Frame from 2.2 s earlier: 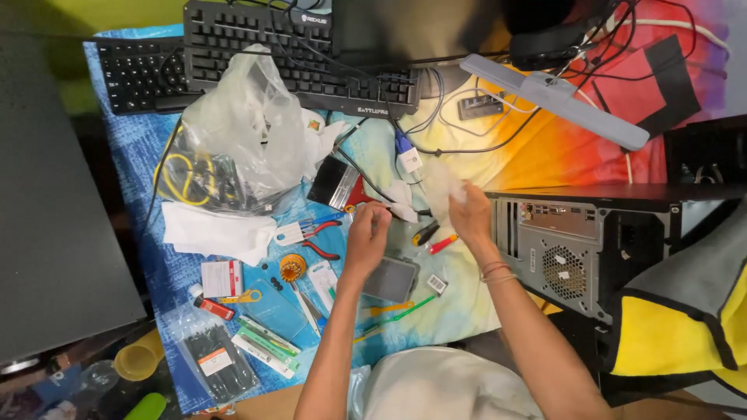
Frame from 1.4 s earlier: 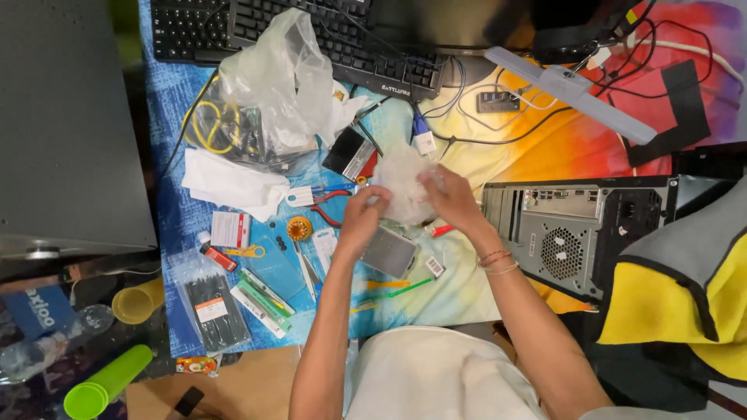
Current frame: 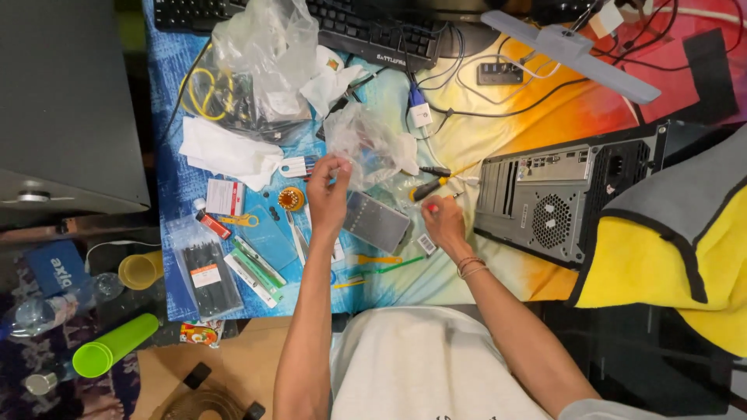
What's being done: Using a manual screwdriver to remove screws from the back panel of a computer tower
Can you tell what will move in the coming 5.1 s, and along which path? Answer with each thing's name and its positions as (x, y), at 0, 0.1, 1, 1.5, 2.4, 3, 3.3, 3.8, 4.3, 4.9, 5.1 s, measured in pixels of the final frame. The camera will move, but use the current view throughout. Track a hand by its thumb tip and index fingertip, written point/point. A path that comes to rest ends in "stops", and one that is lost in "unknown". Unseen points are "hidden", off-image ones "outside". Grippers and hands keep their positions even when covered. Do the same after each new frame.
small translucent plastic bag: (366, 145) (356, 146) (378, 148) (388, 153) (405, 165) (410, 154) (411, 132) (411, 129) (413, 76) (423, 167) (421, 164)
left hand: (345, 164)/(347, 166) (341, 164)/(344, 166) (363, 170)/(364, 173) (374, 166)/(374, 168) (382, 159)/(382, 163) (387, 155)/(387, 157) (378, 145)/(381, 148) (387, 136)/(386, 141) (401, 102)/(402, 105) (393, 164)/(390, 171) (390, 165)/(386, 173)
right hand: (423, 210)/(425, 207) (426, 208)/(427, 206) (451, 183)/(449, 187) (430, 152)/(420, 144) (428, 175)/(423, 146) (426, 144)/(429, 145) (470, 166)/(461, 176) (432, 200)/(433, 197) (438, 206)/(445, 190) (432, 234)/(437, 231) (431, 229)/(437, 230)

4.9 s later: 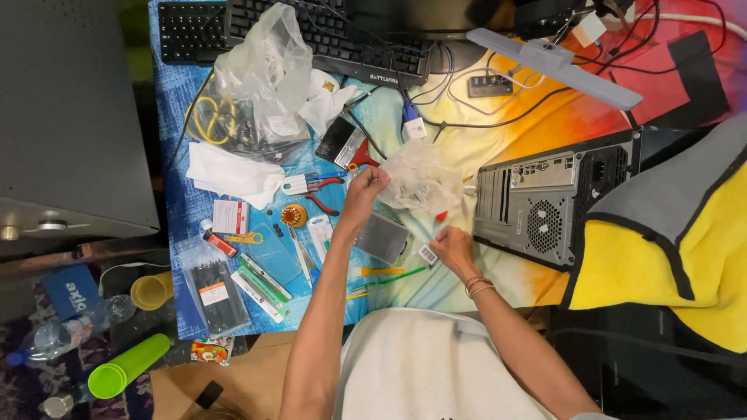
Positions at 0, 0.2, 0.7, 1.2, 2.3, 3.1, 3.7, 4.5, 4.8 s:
small translucent plastic bag: (419, 178) (417, 176) (420, 175) (409, 168) (383, 122) (372, 89) stops
thin green tool: (397, 276) (397, 276) (397, 276) (397, 276) (397, 276) (397, 276) (369, 269) (372, 270) (371, 259)
flat yellow pry tool: (383, 271) (383, 271) (383, 271) (383, 271) (383, 271) (383, 271) (378, 280) (379, 282) (359, 270)
small wrapper with barcode label: (428, 254) (428, 254) (428, 254) (415, 240) hidden hidden hidden hidden hidden
left hand: (387, 177)/(384, 184) (384, 178)/(381, 186) (386, 179)/(385, 185) (375, 171)/(375, 175) (338, 104)/(343, 111) (352, 283)/(353, 283) (358, 303)/(359, 302) (360, 290)/(362, 292) (345, 277)/(348, 277)
right hand: (431, 243)/(437, 240) (429, 238)/(435, 238) (432, 222)/(436, 228) (417, 240)/(419, 233) (408, 113)/(410, 108) (386, 285)/(383, 283) (394, 289)/(391, 281) (389, 290)/(392, 282) (368, 274)/(372, 271)

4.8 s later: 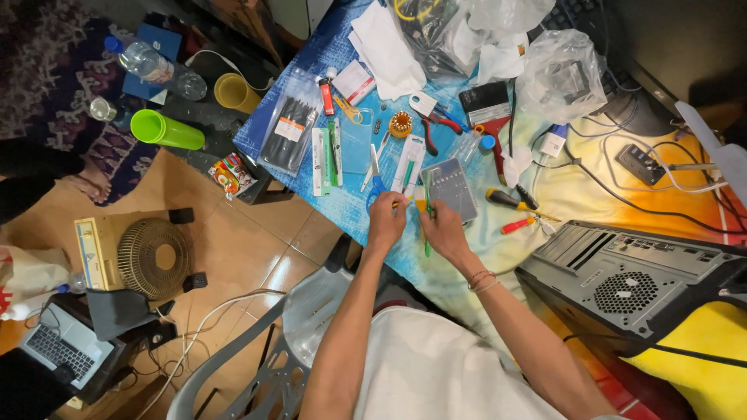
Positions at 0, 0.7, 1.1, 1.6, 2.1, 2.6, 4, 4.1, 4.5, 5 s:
thin green tool: (427, 210) (417, 143) (403, 164) stops
flat yellow pry tool: (409, 213) (398, 162) stops
large plastic bag of cables: (458, 28) (458, 28) (472, 11) (473, 13) (471, 17) (470, 23) outside stops
white folded tissue: (386, 51) (386, 51) (386, 51) (374, 34) (369, 25) (376, 31) stops
small clear zip bag: hidden hidden hidden hidden hidden hidden hidden hidden (452, 70) (492, 65)
left hand: (405, 202)/(407, 204) (385, 102)/(385, 101) (413, 48)/(416, 50) (407, 59)/(407, 64) (400, 51)/(402, 52) (408, 62)/(410, 64) (376, 101)/(379, 98) (379, 97)/(381, 100) (388, 72)/(387, 72) (469, 61)/(474, 59)
right hand: (424, 215)/(428, 216) (422, 121)/(427, 120) (438, 37)/(472, 12) (436, 38)/(462, 19) (462, 42)/(471, 46) (463, 58)/(467, 63) (456, 76)/(465, 51) (457, 76)/(465, 52) (452, 79)/(461, 58) (490, 68)/(492, 71)

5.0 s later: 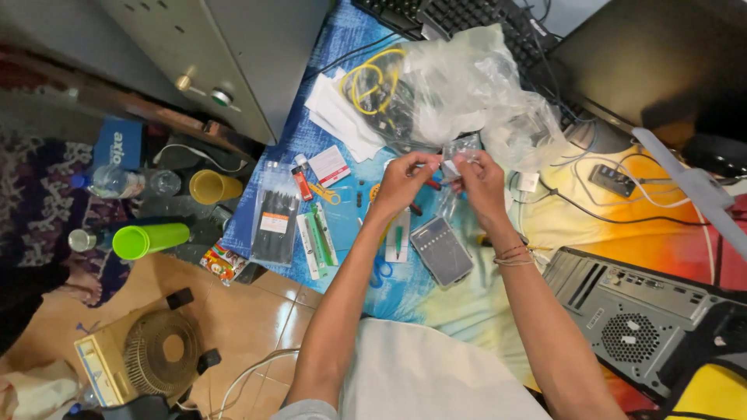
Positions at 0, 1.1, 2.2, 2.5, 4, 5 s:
bag of black cable ties: (274, 220) (274, 220) (274, 220) (274, 220) (256, 219) (282, 215)
green and white tool packet: (316, 239) (316, 239) (320, 231) (303, 226) (320, 239) (320, 239)
small clear zip bag: (460, 159) (336, 237) (349, 241) (351, 242) (364, 250) (361, 249)
left hand: (438, 163)/(442, 158) (333, 219)/(334, 217) (315, 259)/(298, 245) (299, 258)/(285, 244) (287, 253)/(270, 234) (295, 253)/(291, 239)
right hand: (458, 159)/(460, 157) (339, 218)/(331, 218) (350, 228)/(351, 225) (353, 231)/(353, 225) (366, 245)/(366, 238) (365, 245)/(365, 237)

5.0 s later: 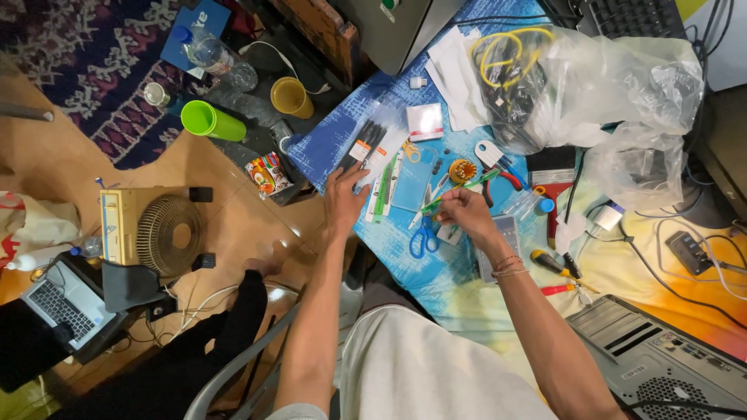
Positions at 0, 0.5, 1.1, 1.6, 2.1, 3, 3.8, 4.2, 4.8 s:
yellow and black screwdriver: (554, 266) (554, 266) (554, 266) (554, 266) (550, 264) (541, 261) (515, 318) (522, 329) (534, 334)
small clear zip bag: (434, 210) (435, 209) (449, 216) (503, 229) (602, 275) hidden hidden hidden hidden
left hand: (367, 187)/(369, 172) (367, 188)/(371, 171) (448, 218)/(454, 208) (508, 225)/(511, 220) (610, 275)/(617, 271) (568, 269)/(567, 262) (614, 291)/(607, 281) (620, 296)/(617, 295) (628, 308)/(622, 310)
right hand: (441, 208)/(441, 201) (441, 208)/(441, 201) (449, 210)/(455, 199) (513, 226)/(517, 211) (616, 276)/(620, 265) (578, 275)/(577, 271) (548, 349)/(559, 333) (566, 356)/(563, 345) (582, 370)/(580, 355)

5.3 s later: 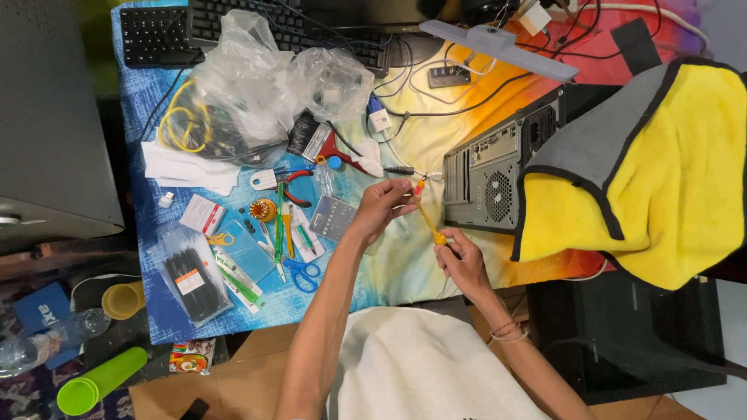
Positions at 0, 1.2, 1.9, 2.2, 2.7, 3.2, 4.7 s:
yellow and black screwdriver: (439, 238) (438, 237) (465, 275) (455, 275) (437, 265) (442, 268) (449, 261)
left hand: (410, 182)/(412, 189) (411, 181)/(413, 187) (446, 219)/(447, 223) (448, 223)/(446, 223) (446, 224)/(447, 224) (446, 219)/(450, 217) (455, 207)/(459, 206)
right hand: (440, 247)/(435, 238) (440, 248)/(436, 237) (462, 284)/(460, 273) (448, 282)/(452, 274) (428, 271)/(438, 266) (435, 271)/(447, 260) (446, 262)/(449, 253)

